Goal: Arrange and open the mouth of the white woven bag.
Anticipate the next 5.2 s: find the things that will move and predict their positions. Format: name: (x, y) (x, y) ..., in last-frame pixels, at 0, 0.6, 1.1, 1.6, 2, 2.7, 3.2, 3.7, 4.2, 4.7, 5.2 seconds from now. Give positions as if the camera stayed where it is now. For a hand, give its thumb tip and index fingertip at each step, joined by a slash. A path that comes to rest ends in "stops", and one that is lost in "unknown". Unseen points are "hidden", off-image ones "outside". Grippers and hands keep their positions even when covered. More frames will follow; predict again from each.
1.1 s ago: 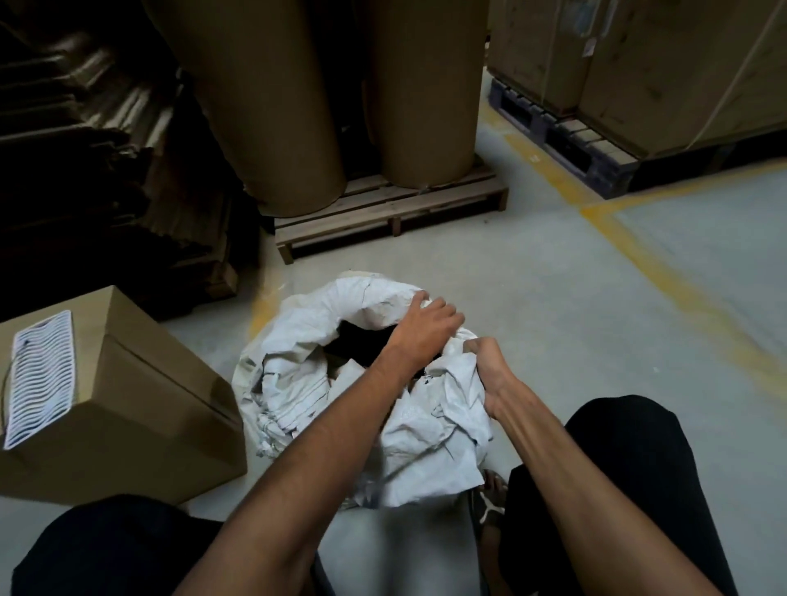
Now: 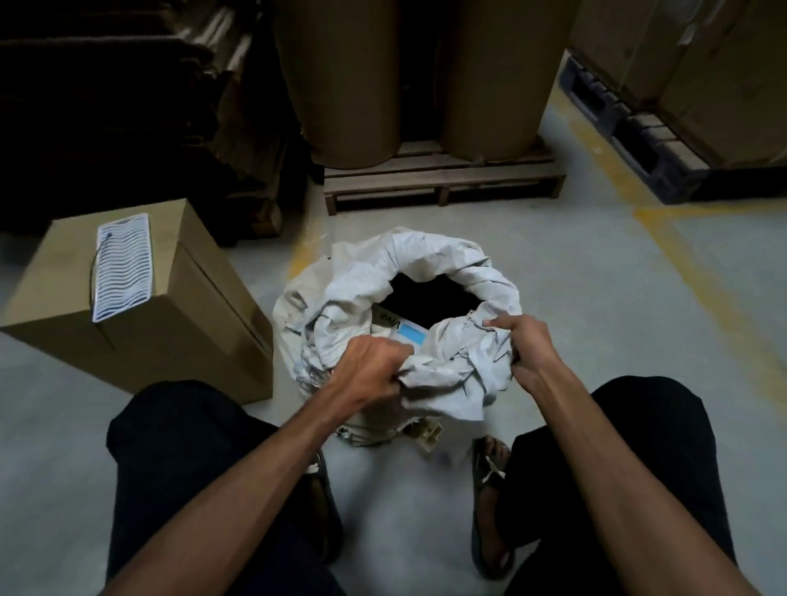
white woven bag: (396, 334) (390, 333) (382, 328) (388, 328) (385, 330) (364, 332) (366, 329) (380, 318) stops
left hand: (400, 383)/(396, 371) (394, 393)/(400, 360) (378, 385)/(375, 366) (374, 373)/(389, 361) (351, 374)/(365, 356) (311, 319)/(295, 324) (337, 330)/(301, 279) (299, 320)/(324, 278) (352, 295)/(349, 236) (329, 271)/(329, 238) (364, 343)/(374, 289)
right hand: (484, 326)/(485, 320) (437, 370)/(441, 346) (422, 360)/(421, 349) (402, 391)/(415, 363) (421, 399)/(426, 369) (368, 366)/(378, 358) (360, 345)/(366, 324) (460, 286)/(459, 241) (436, 280)/(415, 243) (434, 268)/(423, 246) (404, 375)/(387, 321)

